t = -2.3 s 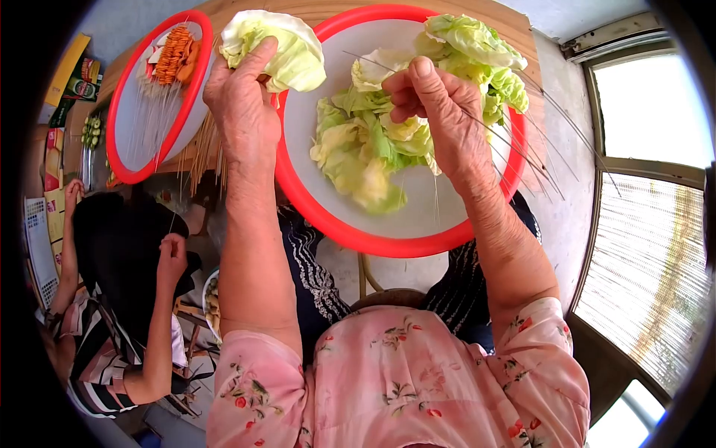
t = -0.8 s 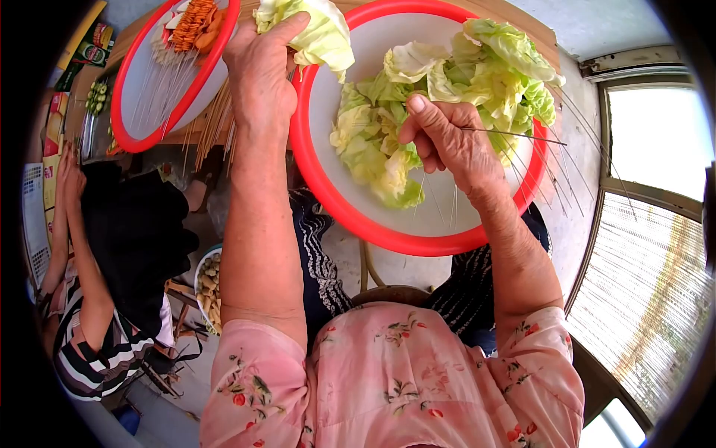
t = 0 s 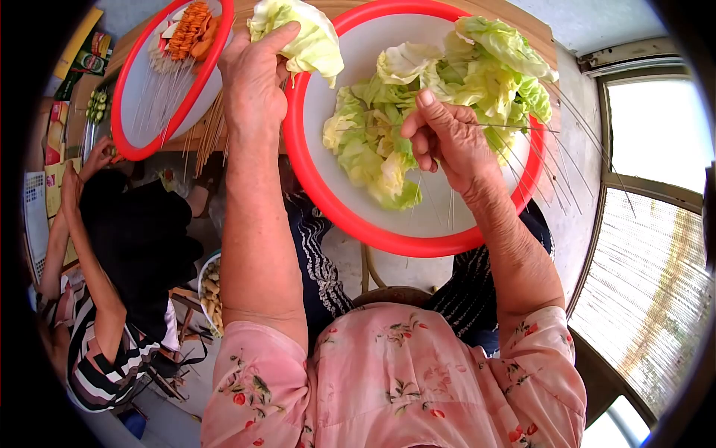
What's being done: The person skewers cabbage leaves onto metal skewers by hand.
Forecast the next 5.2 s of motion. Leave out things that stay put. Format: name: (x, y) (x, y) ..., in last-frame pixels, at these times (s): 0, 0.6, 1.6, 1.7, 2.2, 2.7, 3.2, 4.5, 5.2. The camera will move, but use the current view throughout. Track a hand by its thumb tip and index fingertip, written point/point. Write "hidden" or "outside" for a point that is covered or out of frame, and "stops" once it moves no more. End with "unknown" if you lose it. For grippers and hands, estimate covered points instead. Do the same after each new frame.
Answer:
pale green cabbage leaves: (298, 37) (297, 37) (343, 49) (351, 52) (326, 40) (372, 56) (400, 75) (413, 82) (408, 58)
thin metal skewer: (472, 124) (464, 135) (484, 88) (488, 91) (503, 111) (543, 152) (473, 102) (522, 107) (561, 106)
left hand: (292, 25)/(277, 14) (293, 28)/(280, 19) (330, 33)/(338, 23) (336, 33)/(343, 18) (325, 30)/(320, 14) (369, 39)/(372, 22) (400, 56)/(405, 42) (402, 47)/(411, 44) (381, 38)/(381, 24)
right hand: (423, 90)/(410, 136) (419, 98)/(398, 138) (536, 78)/(505, 103) (530, 78)/(490, 96) (545, 98)/(483, 112) (494, 92)/(485, 63) (430, 88)/(444, 69) (448, 87)/(452, 73) (492, 70)/(490, 56)

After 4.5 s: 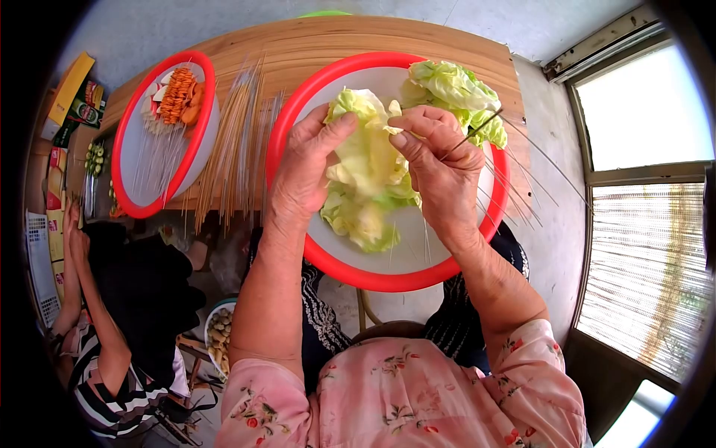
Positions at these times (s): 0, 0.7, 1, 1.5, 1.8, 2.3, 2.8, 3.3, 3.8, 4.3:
pale green cabbage leaves: (365, 140) (357, 121) (362, 127) (356, 129) (355, 163) (354, 316) (359, 357) (377, 354) (365, 339) (361, 344)
thin metal skewer: (461, 142) (492, 133) (491, 133) (469, 127) (482, 164) (444, 251) (404, 325) (401, 302) (430, 279) (409, 287)
left hand: (351, 112)/(362, 104) (335, 105)/(336, 90) (351, 110)/(348, 94) (342, 116)/(340, 90) (337, 160)/(318, 110) (310, 296)/(299, 273) (311, 371)/(317, 362) (327, 376)/(337, 359) (277, 355)/(277, 332) (345, 337)/(346, 307)
right hand: (394, 140)/(396, 126) (424, 119)/(422, 106) (410, 126)/(407, 119) (400, 126)/(397, 126) (408, 149)/(406, 145) (443, 335)/(436, 311) (367, 338)/(367, 330) (380, 326)/(401, 308) (385, 302)/(395, 298) (367, 313)/(375, 311)

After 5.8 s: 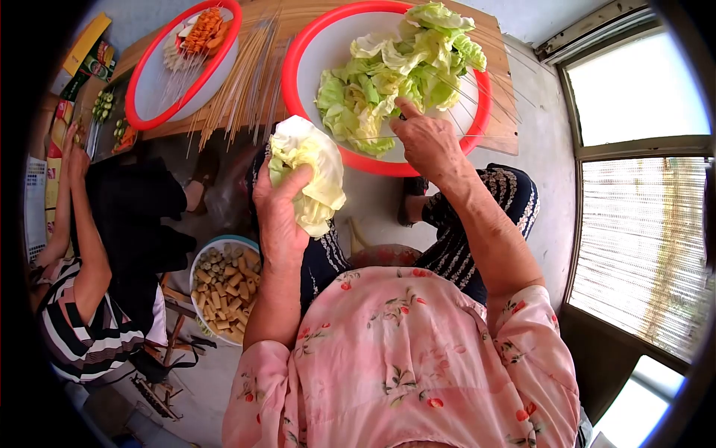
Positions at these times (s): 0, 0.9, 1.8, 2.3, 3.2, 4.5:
pale green cabbage leaves: (310, 170) (316, 164) (317, 173) (336, 179) (364, 159) (364, 192)
thin metal skewer: (416, 112) (406, 122) (337, 178) (376, 126) (429, 126) (407, 146)
left hand: (308, 169)/(295, 141) (312, 157)/(298, 135) (317, 166)/(302, 141) (338, 170)/(328, 144) (270, 149)/(285, 129) (353, 181)/(352, 167)
right hand: (415, 135)/(406, 135) (378, 144)/(375, 126) (351, 180)/(335, 166) (347, 158)/(348, 150) (391, 137)/(388, 138) (377, 167)/(372, 169)

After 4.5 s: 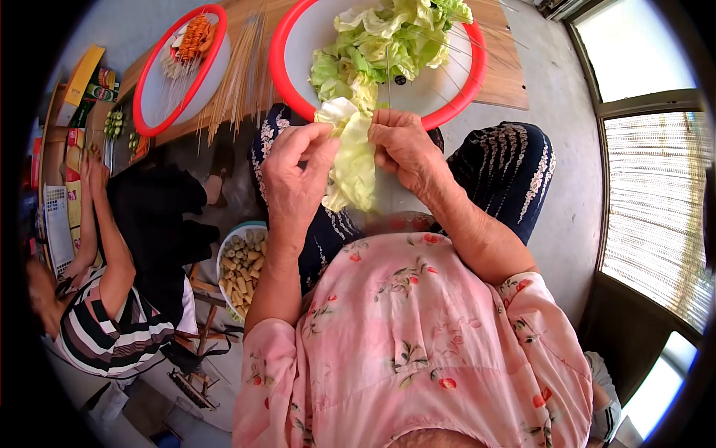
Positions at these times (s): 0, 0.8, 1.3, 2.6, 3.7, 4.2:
pale green cabbage leaves: (349, 153) (346, 151) (342, 171) (305, 115) (255, 114) (256, 113)
thin metal skewer: (389, 103) (390, 102) (392, 98) (367, 105) (361, 144) (374, 157)
left hand: (333, 142)/(330, 130) (326, 126)/(305, 111) (348, 139)/(333, 113) (328, 123)/(322, 105) (266, 126)/(268, 105) (273, 129)/(270, 107)
right hand: (362, 128)/(357, 131) (354, 123)/(355, 127) (359, 134)/(357, 119) (347, 131)/(347, 126) (378, 159)/(344, 125) (377, 165)/(341, 136)

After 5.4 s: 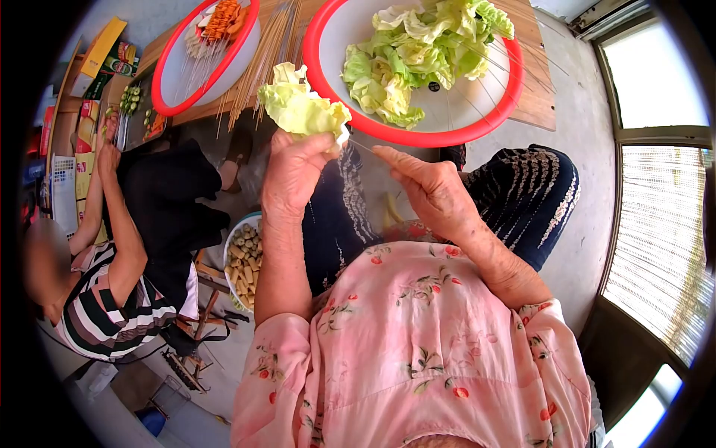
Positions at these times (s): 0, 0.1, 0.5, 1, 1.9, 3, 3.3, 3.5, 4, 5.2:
pale green cabbage leaves: (303, 108) (310, 108) (318, 114) (339, 117) (331, 115) (347, 119) (347, 118) (349, 120) stops
left hand: (328, 136)/(323, 103) (331, 137)/(328, 105) (347, 141)/(341, 110) (358, 144)/(346, 108) (318, 115)/(318, 100) (332, 118)/(338, 112) (327, 118)/(333, 106) (316, 110)/(330, 100) stops
right hand: (401, 174)/(381, 149) (395, 177)/(378, 149) (397, 173)/(381, 148) (399, 164)/(384, 152) (385, 164)/(388, 163) (397, 177)/(393, 174) (391, 166)/(387, 161) (391, 169)/(389, 163) (393, 176)/(391, 170) (397, 187)/(388, 180)

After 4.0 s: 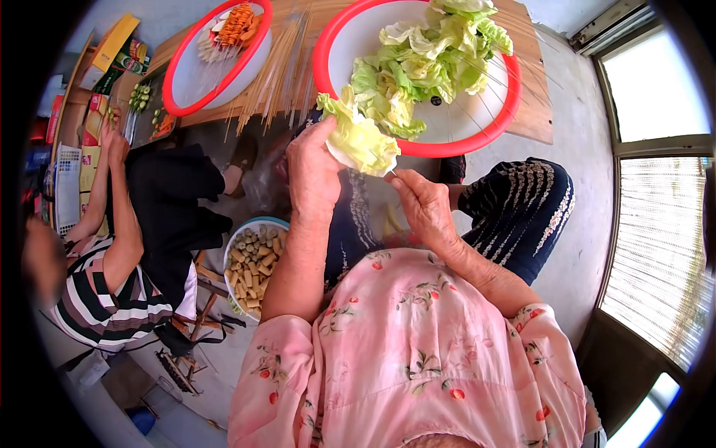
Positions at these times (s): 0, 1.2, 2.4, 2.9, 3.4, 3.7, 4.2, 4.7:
pale green cabbage leaves: (360, 134) (357, 133) (355, 125) (337, 118) (404, 35) (420, 26) (422, 32) (421, 34)
thin metal skewer: (397, 176) (394, 180) (391, 167) (383, 162) (456, 71) (472, 54) (477, 60) (476, 65)
left hand: (326, 119)/(341, 112) (322, 117)/(338, 111) (328, 113)/(339, 108) (343, 119)/(328, 98) (325, 56)/(333, 58) (309, 56)/(317, 57) (306, 58)/(313, 60) (281, 68)/(287, 68)
right hand: (395, 182)/(393, 177) (398, 192)/(389, 186) (388, 170)/(378, 169) (394, 175)/(392, 159) (454, 76)/(451, 64) (458, 47)/(457, 48) (466, 60)/(465, 60) (405, 80)/(407, 70)

